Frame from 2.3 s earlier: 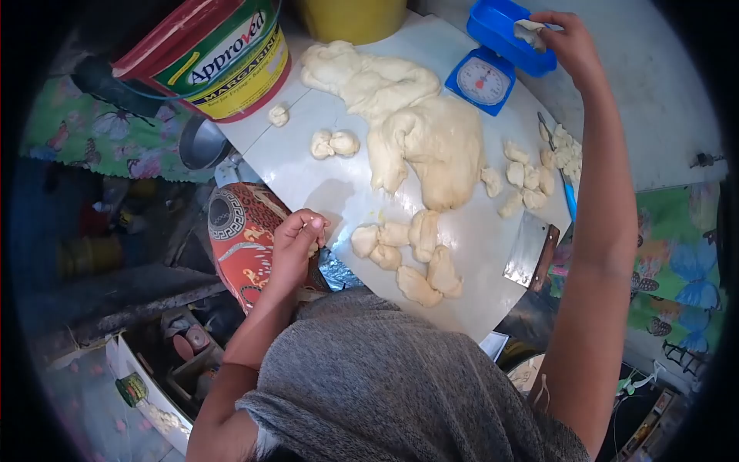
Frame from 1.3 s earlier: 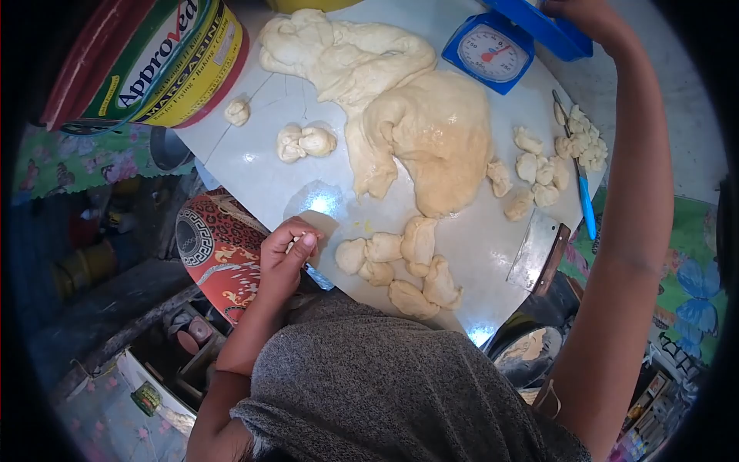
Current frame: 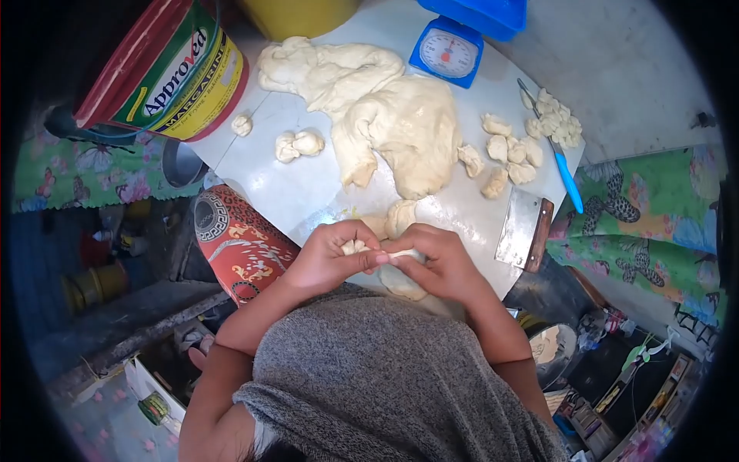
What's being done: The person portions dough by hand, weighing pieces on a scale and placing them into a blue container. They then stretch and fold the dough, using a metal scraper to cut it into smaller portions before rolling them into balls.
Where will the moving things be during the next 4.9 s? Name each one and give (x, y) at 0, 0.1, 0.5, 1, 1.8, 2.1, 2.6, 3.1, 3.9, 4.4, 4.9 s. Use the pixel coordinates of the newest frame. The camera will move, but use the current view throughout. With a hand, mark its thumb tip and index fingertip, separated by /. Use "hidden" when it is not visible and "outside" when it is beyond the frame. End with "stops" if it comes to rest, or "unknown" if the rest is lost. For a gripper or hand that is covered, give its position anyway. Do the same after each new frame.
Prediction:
bunch of dough scraps: (354, 247) (354, 253) (300, 225) (294, 218) (306, 208) (307, 208) (306, 207) (297, 204) (332, 185) (343, 232) (311, 220)
crescent-shaped dough piece: (404, 255) (418, 251) (439, 228) (462, 202) stops
flat oblong dough piece: (430, 263) (430, 263) (430, 263) (434, 253) outside outside outside outside (377, 204) (380, 229) (583, 45)
left hand: (383, 262)/(376, 255) (380, 264)/(374, 258) (310, 211)/(315, 192) (283, 198)/(311, 199) (325, 207)/(330, 203) (326, 205)/(330, 202) (328, 204)/(331, 200) (318, 199)/(323, 200) (355, 196)/(353, 164) (373, 256)/(376, 227) (323, 218)/(334, 227)
right hand: (399, 261)/(392, 243) (416, 255)/(411, 240) (471, 221)/(468, 195) (440, 262)/(444, 246) outside outside outside unknown

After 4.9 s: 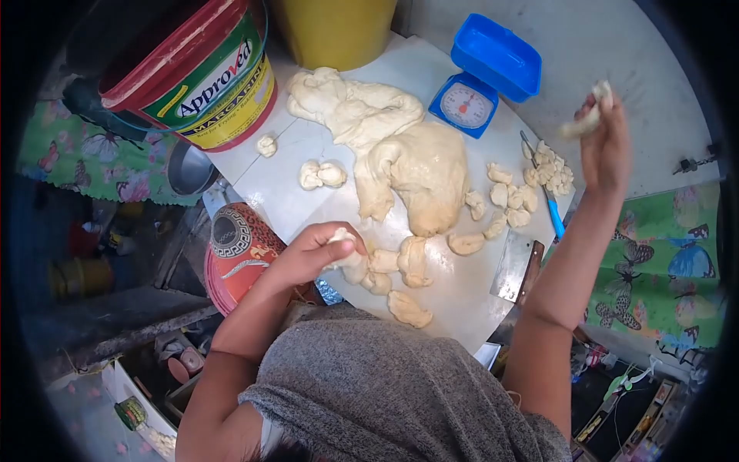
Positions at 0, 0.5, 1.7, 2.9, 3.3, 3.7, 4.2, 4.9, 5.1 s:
bunch of dough scraps: (344, 248) (341, 230) (358, 237) (339, 238) (360, 203) (391, 244) (364, 238) (353, 215) (352, 214)
flat oblong dough piece: (587, 117) (508, 60) (489, 60) (474, 49) (491, 85) (433, 242) (521, 154) (498, 58) (496, 60)
left hand: (358, 247)/(363, 256) (346, 243)/(355, 201) (365, 252)/(377, 217) (353, 243)/(364, 233) (384, 218)/(386, 191) (416, 242)/(414, 229) (378, 229)/(378, 223) (362, 198)/(363, 194) (358, 196)/(360, 192)
right hand: (599, 102)/(592, 84) (511, 55)/(494, 33) (629, 448)/(641, 455) (476, 60)/(477, 49) (493, 95)/(494, 79) (427, 246)/(432, 228) (529, 133)/(531, 128) (494, 54)/(485, 47) (493, 49)/(484, 40)

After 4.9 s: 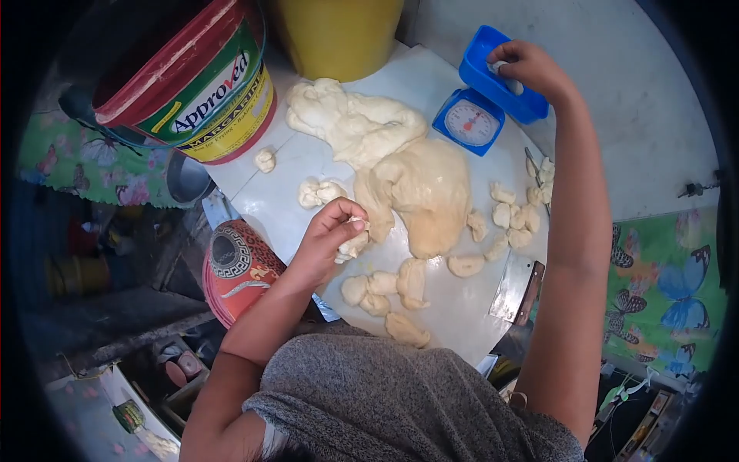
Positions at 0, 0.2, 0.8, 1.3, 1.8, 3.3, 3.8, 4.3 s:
bunch of dough scraps: (352, 241) (351, 240) (353, 244) (348, 242) (353, 239) (360, 262) (301, 251) (319, 278)
flat oblong dough piece: (507, 76) (505, 77) (499, 77) (551, 70) (486, 206) stops
long dough piece: (412, 283) (412, 283) (412, 283) (412, 283) (410, 282) (436, 301) (421, 300) (407, 297)
small dough lump: (383, 283) (383, 283) (383, 283) (383, 283) (383, 283) hidden (452, 250) (393, 271)
left hand: (362, 225)/(363, 220) (358, 221)/(359, 217) (361, 222)/(363, 218) (359, 222)/(362, 219) (356, 221)/(368, 211) (363, 271)/(381, 250) (300, 245)/(323, 226) (321, 261)/(329, 272)
right hand: (504, 71)/(494, 63) (502, 65)/(493, 55) (502, 71)/(502, 53) (561, 56)/(566, 45) (426, 284)/(435, 271) (466, 305)/(470, 288) (449, 267)/(449, 235) (422, 302)/(423, 284)

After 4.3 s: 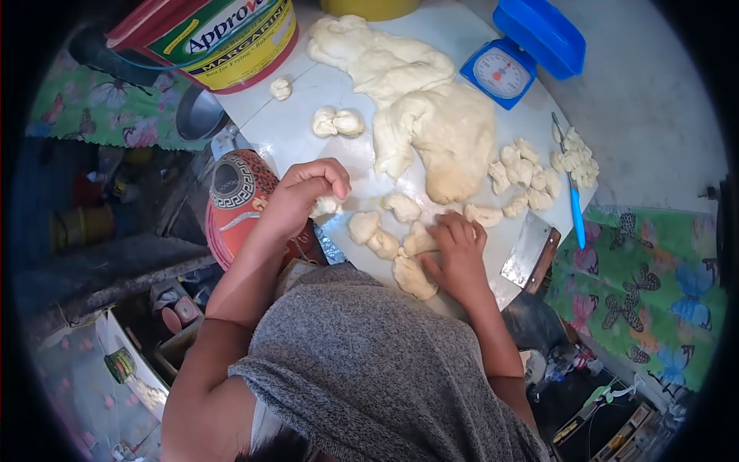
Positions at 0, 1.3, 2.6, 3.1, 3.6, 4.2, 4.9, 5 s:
bunch of dough scraps: (327, 203) (383, 200) (393, 188) (393, 190) (389, 188) (365, 166) stops
long dough piece: (420, 240) (618, 146) (535, 31) (533, 31) (563, 15) (516, 129) stops
small dough lump: (402, 208) (402, 208) (402, 208) (402, 208) (402, 208) (402, 208) (545, 20) (540, 19)
left hand: (332, 184)/(339, 199) (405, 199)/(405, 193) (397, 193)/(417, 173) (399, 192)/(415, 176) (390, 191)/(409, 175) (353, 146)/(378, 141) (356, 148)/(378, 140) (359, 150)/(378, 138)
right hand: (435, 248)/(439, 227) (637, 124)/(634, 106) (536, 2)/outside (535, 24)/(536, 9) (559, 10)/outside (476, 178)/(481, 162) (550, 24)/(553, 13) (545, 24)/(546, 10)

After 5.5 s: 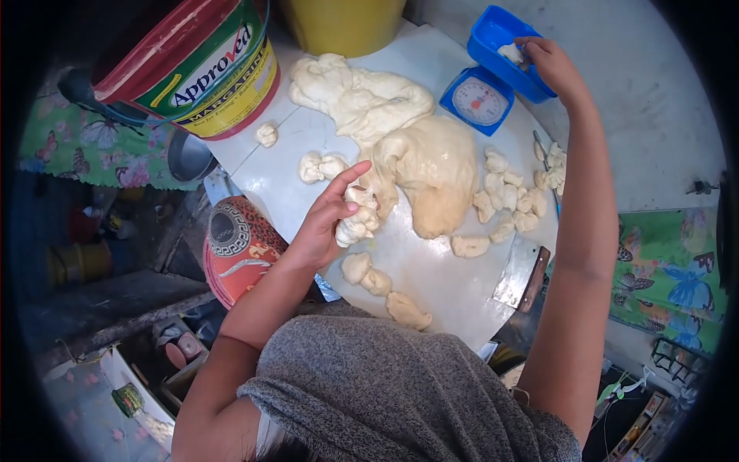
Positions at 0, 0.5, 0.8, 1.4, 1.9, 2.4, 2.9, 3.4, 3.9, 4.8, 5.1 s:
bunch of dough scraps: (358, 216) (367, 221) (372, 230) (358, 227) (357, 228) (357, 227) (362, 228) (363, 228) (362, 228) (361, 230) (365, 243)
tiny dough bit: hidden hidden hidden (402, 209) (390, 223) (585, 37) (521, 46) (519, 48) (513, 46) (388, 213) (465, 172)
left hand: (355, 208)/(366, 166) (366, 217)/(378, 169) (375, 229)/(387, 185) (366, 220)/(371, 209) (377, 222)/(382, 210) (369, 216)/(375, 213) (371, 222)/(380, 215) (372, 224)/(383, 216) (364, 222)/(380, 217) (378, 222)/(384, 209) (380, 234)/(388, 226)
right hand: (525, 48)/(516, 41) (419, 189)/(405, 145) (399, 222)/(393, 208) (400, 222)/(389, 203) (390, 228)/(377, 210) (588, 47)/(591, 24) (526, 50)/(522, 39) (545, 37)/(544, 19) (516, 45)/(509, 28) (393, 230)/(389, 207) (386, 248)/(375, 221)

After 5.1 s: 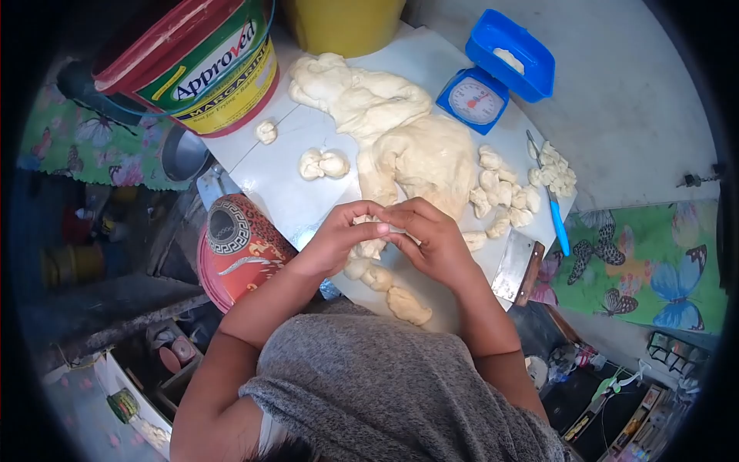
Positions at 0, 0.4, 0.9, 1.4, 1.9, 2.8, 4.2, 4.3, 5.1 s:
bunch of dough scraps: (368, 237) (367, 234) (370, 226) (372, 225) (372, 227) (374, 228) (385, 257) (386, 263) (353, 216)
small dough lump: (508, 60) (508, 60) (508, 60) (508, 60) (506, 55) (506, 177) stops
tiny dough bit: (467, 167) (565, 116) (526, 39) (546, 28) hidden hidden hidden hidden hidden
oval dough piece: (409, 305) (409, 305) (409, 305) (409, 305) (409, 305) (409, 305) (409, 305) (409, 305) (526, 213)
left hand: (384, 228)/(391, 220) (378, 219)/(384, 219) (383, 213)/(387, 210) (382, 214)/(388, 214) (382, 215)/(388, 213) (385, 216)/(391, 214) (392, 226)/(405, 243) (393, 225)/(407, 238) (357, 208)/(369, 175)
right hand: (391, 242)/(380, 214) (559, 115)/(560, 105) (529, 48)/(524, 36) (547, 28)/(544, 28) (509, 61)/(512, 46) (530, 167)/(539, 153) (436, 267)/(453, 243) (409, 256)/(416, 238) (539, 218)/(555, 200)

